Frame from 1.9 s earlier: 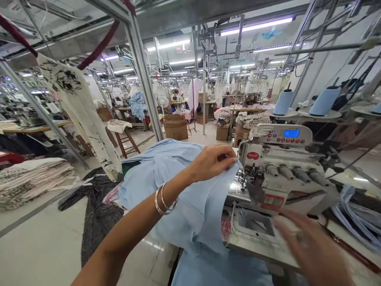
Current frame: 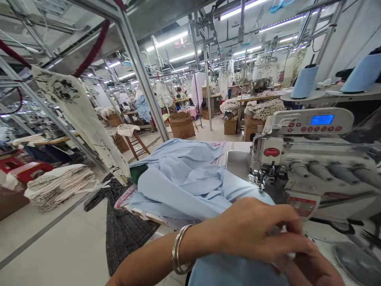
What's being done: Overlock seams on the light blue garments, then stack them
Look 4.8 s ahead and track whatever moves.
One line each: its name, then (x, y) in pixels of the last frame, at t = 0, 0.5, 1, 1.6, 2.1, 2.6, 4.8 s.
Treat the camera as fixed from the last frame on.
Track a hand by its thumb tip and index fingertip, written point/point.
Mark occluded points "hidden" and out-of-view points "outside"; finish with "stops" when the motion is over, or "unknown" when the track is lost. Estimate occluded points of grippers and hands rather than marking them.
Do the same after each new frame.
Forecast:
light blue garment: (199, 195) (194, 183) (196, 180) (194, 180) (199, 183) (200, 181) (193, 176)
left hand: (313, 252)/(299, 240) (254, 200)/(244, 200) (251, 194)/(252, 197) (249, 192)/(246, 194) (261, 206)/(261, 193) (271, 206)/(270, 187) (245, 183)/(254, 180)

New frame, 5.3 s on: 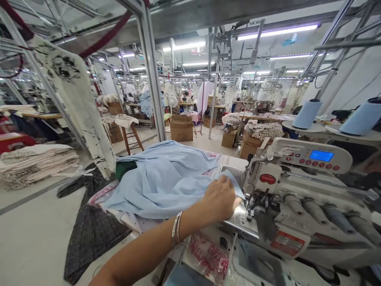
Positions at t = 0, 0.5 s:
left hand: (237, 200)/(231, 195) (219, 186)/(219, 181)

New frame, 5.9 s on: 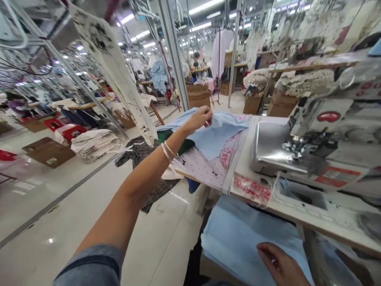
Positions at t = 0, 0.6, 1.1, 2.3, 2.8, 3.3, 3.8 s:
light blue fabric panel: (210, 133) (200, 135) (198, 135) (199, 158) (214, 158) (211, 154) (205, 153)
light blue fabric panel with folded edge: (250, 238) (260, 252) (259, 258) hidden (254, 216) stops
left hand: (211, 114)/(211, 117) (219, 133)/(217, 137) (211, 133)/(208, 137) (237, 181)/(238, 174) (295, 162)/(282, 157) (281, 147)/(279, 145) (264, 181)/(276, 173)

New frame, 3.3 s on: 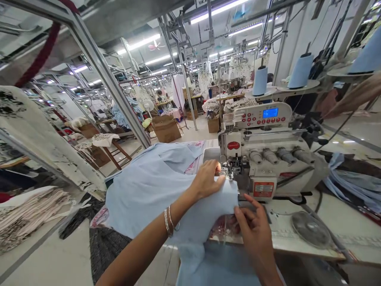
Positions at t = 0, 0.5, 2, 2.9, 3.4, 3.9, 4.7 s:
light blue fabric panel with folded edge: (223, 266) (223, 266) (223, 266) outside outside (231, 242) (141, 213)
left hand: (223, 175)/(220, 174) (213, 221)/(218, 210) (212, 172)/(211, 166) outside outside (153, 174)/(151, 180) (113, 136)/(112, 137)
right hand: (237, 209)/(245, 196) outside (243, 187)/(251, 182) outside outside (362, 255)/(354, 243) (158, 224)/(159, 233)

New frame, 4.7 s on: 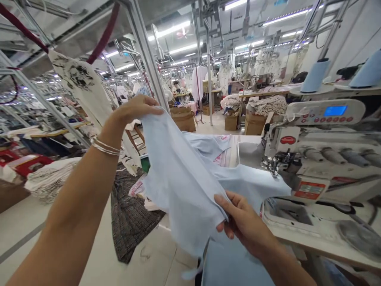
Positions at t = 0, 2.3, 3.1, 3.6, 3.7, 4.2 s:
light blue fabric panel: (238, 181) (238, 181) (238, 181) (238, 181) (238, 181) (224, 166)
light blue fabric panel with folded edge: (185, 187) (296, 176) (193, 190) (219, 187) (219, 181) (220, 177)
left hand: (163, 115)/(160, 116) (201, 105)/(206, 106) (222, 220)/(236, 221) (270, 185)/(271, 192) (278, 199)/(277, 190) (276, 173)/(274, 177)
right hand: (214, 196)/(208, 206) outside (239, 247)/(238, 250) (279, 205)/(271, 202) (289, 200)/(275, 203) (280, 196)/(275, 197)

